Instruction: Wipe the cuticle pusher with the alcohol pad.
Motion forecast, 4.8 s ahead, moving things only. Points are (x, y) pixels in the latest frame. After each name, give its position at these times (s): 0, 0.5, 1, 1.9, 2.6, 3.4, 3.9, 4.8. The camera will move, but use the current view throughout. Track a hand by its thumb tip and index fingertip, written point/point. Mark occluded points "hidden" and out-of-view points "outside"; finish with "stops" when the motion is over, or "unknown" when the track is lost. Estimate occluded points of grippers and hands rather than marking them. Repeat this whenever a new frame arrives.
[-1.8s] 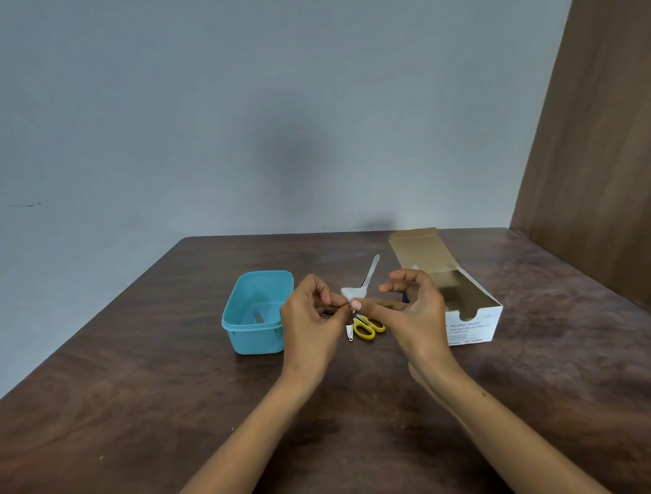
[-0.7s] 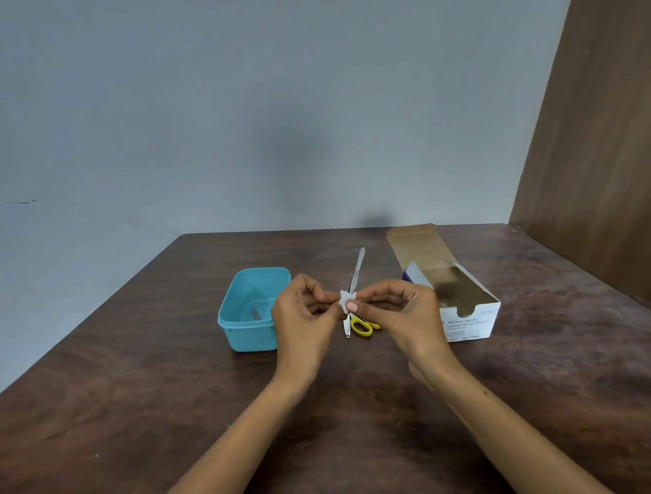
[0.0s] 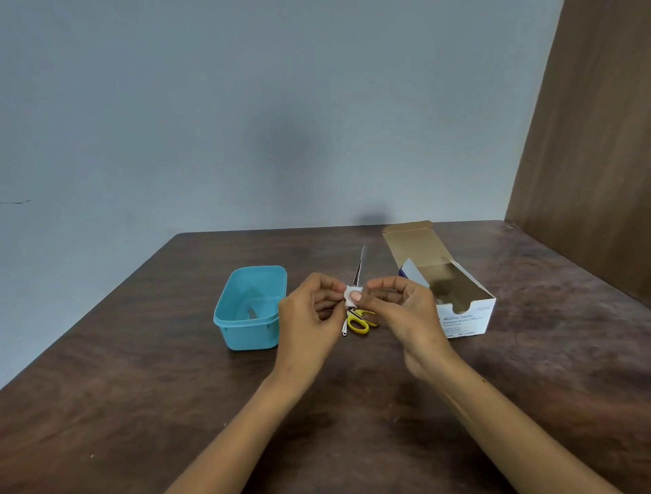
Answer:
slim metal tweezer-like cuticle tool: (357, 282) (343, 286) (340, 285) (354, 282) (357, 302) (350, 299) (351, 297) (356, 302)
small white alcohol pad: (353, 295) (341, 313) (342, 310) (352, 296) (361, 287) (353, 293) (349, 301) (369, 281)
left hand: (347, 302)/(344, 289) (344, 286)/(343, 282) (341, 283)/(341, 280) (346, 299)/(354, 283) (347, 316)/(356, 295) (355, 309)/(351, 294) (355, 313)/(355, 298) (353, 317)/(356, 299)
right hand: (350, 297)/(364, 288) (340, 313)/(365, 294) (340, 312)/(372, 294) (353, 296)/(388, 285) (360, 286)/(394, 275) (355, 288)/(355, 284) (351, 300)/(352, 293) (371, 276)/(374, 274)

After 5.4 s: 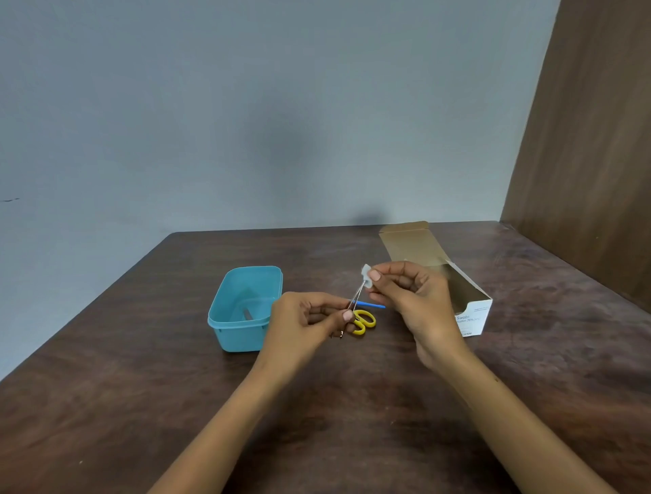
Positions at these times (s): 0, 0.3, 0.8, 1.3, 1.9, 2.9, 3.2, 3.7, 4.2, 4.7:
slim metal tweezer-like cuticle tool: (355, 299) (347, 302) (349, 305) (353, 306) (349, 304) (342, 309) (346, 308) (342, 303) (347, 304) (332, 289)
small white alcohol pad: (367, 275) (351, 293) (357, 287) (364, 281) (359, 277) (347, 295) (358, 281) (349, 287) (350, 285) (340, 297)
left hand: (350, 314)/(356, 303) (342, 300)/(353, 293) (345, 305)/(356, 303) (348, 314)/(361, 310) (345, 306)/(361, 305) (342, 309)/(355, 314) (344, 312)/(359, 318) (340, 308)/(351, 303) (345, 306)/(352, 302) (331, 292)/(338, 287)
right hand: (369, 273)/(371, 270) (350, 292)/(354, 287) (358, 288)/(361, 281) (369, 279)/(371, 274) (362, 281)/(352, 282) (349, 297)/(365, 279) (361, 282)/(380, 270) (355, 287)/(354, 273) (352, 290)/(354, 279) (341, 300)/(341, 288)

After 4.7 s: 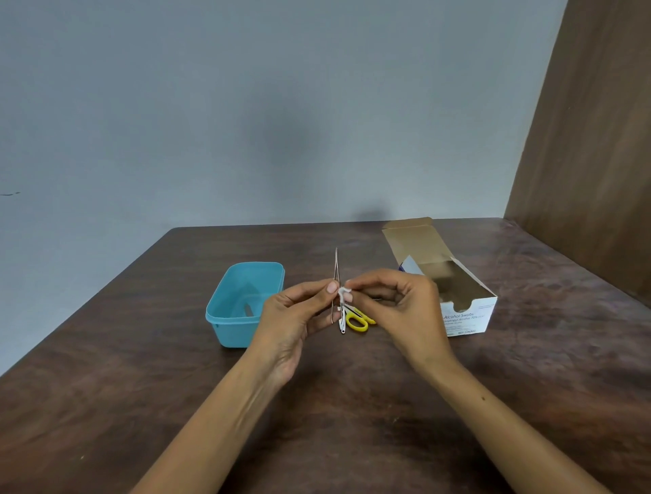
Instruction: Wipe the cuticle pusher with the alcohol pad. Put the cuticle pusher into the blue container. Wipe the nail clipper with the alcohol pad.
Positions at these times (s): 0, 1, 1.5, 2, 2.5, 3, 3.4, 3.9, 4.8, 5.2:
slim metal tweezer-like cuticle tool: (336, 285) (339, 294) (335, 293) (327, 289) (322, 286) (272, 271) (265, 288) (258, 308) stops
small white alcohol pad: (344, 293) (344, 304) (343, 309) (346, 314) (357, 290) (353, 295) (353, 297) (359, 293) (366, 294) (367, 290)
silver nail clipper: (342, 322) (342, 322) (342, 322) (342, 322) (342, 322) (342, 322) (342, 322) (342, 322) (349, 311) (349, 295)
left hand: (334, 289)/(341, 283) (342, 293)/(342, 285) (334, 285)/(334, 282) (320, 278)/(323, 272) (316, 275)/(318, 269) (275, 256)/(275, 254) (264, 273)/(263, 283) (330, 291)/(339, 291) (340, 314)/(341, 307) (345, 292)/(349, 286)
right hand: (345, 297)/(345, 285) (338, 310)/(368, 294) (338, 311)/(368, 286) (342, 314)/(367, 289) (357, 295)/(365, 287) (354, 299)/(357, 296) (353, 301)/(355, 297) (360, 296)/(361, 292) (365, 292)/(365, 284) (365, 282)/(371, 282)

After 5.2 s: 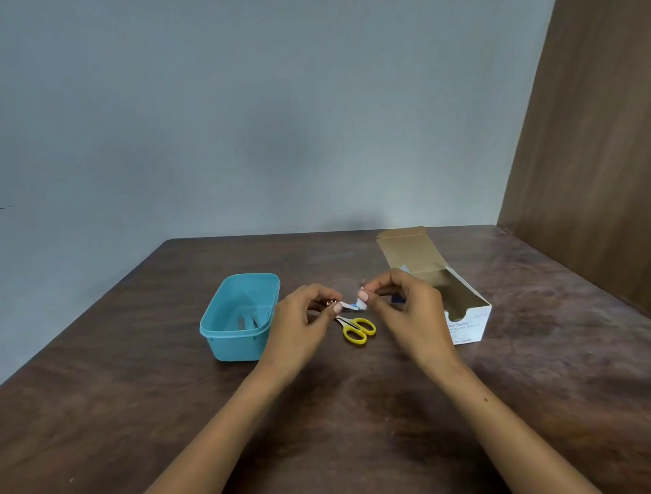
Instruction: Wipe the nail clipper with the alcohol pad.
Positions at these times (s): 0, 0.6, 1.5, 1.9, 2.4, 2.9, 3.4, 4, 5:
small white alcohol pad: (362, 300) (354, 315) (347, 316) (346, 311) (351, 312) (358, 295) (353, 301) (346, 301) (350, 296)
silver nail clipper: (344, 306) (340, 309) (339, 314) (340, 311) (343, 312) (347, 294) (349, 297) (339, 290) (345, 293)
left hand: (340, 302)/(344, 296) (338, 303)/(341, 290) (339, 303)/(342, 293) (339, 300)/(342, 290) (344, 304)/(346, 287) (347, 311)/(350, 299) (351, 315)/(357, 303) (344, 304)/(351, 296) (346, 310)/(353, 302)
right hand: (359, 292)/(366, 291) (349, 306)/(358, 305) (347, 314)/(350, 302) (344, 311)/(351, 308) (346, 321)/(353, 311) (356, 298)/(355, 291) (348, 308)/(357, 298) (350, 307)/(347, 300) (352, 302)/(349, 297)

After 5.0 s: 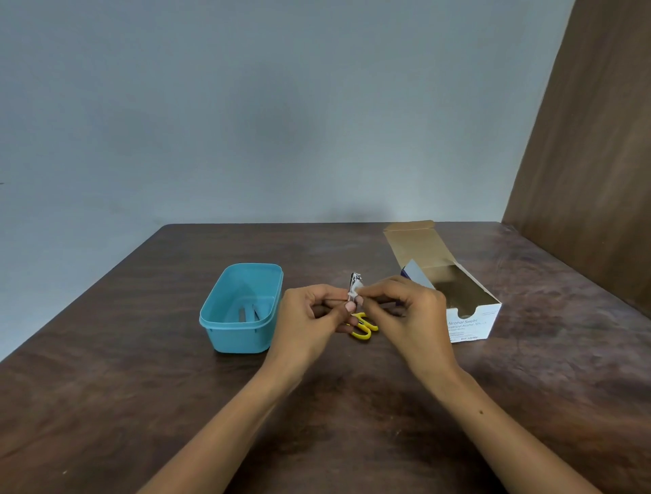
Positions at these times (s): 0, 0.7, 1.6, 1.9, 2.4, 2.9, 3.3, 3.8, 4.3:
small white alcohol pad: (357, 291) (365, 295) (361, 295) (355, 306) (351, 296) (351, 294) (369, 285) (360, 299) (354, 300)
silver nail clipper: (354, 288) (358, 289) (358, 286) (348, 276) (361, 285) (358, 281) (352, 282) (357, 286) (358, 288)
left hand: (352, 306)/(360, 298) (345, 299)/(354, 290) (347, 301)/(354, 296) (340, 290)/(344, 288) (354, 304)/(360, 298) (351, 299)/(359, 291) (349, 299)/(351, 289) (350, 302)/(359, 291) (358, 310)/(365, 300)
right hand: (359, 297)/(357, 292) (358, 293)/(369, 281) (355, 300)/(384, 286) (350, 312)/(372, 296) (360, 297)/(351, 287) (357, 299)/(353, 288) (373, 284)/(372, 282) (359, 296)/(361, 289) (356, 297)/(359, 295)

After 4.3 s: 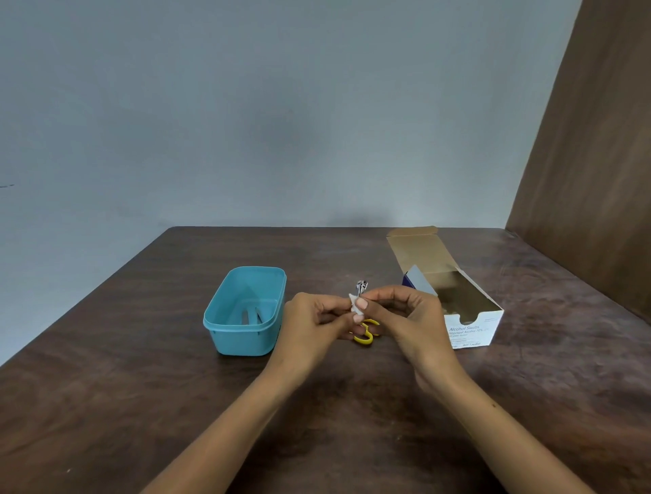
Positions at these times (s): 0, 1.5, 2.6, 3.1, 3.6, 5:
small white alcohol pad: (356, 305) (357, 298) (373, 288) (372, 286) (354, 295) (372, 279)
left hand: (360, 315)/(367, 305) (359, 314)/(369, 300) (349, 298)/(356, 289) (349, 298)/(354, 291) (353, 300)/(360, 293) (353, 303)/(365, 302)
right hand: (358, 301)/(362, 299) (361, 302)/(362, 299) (363, 298)/(370, 281) (381, 284)/(377, 284) (364, 299)/(358, 292) (380, 285)/(374, 279)

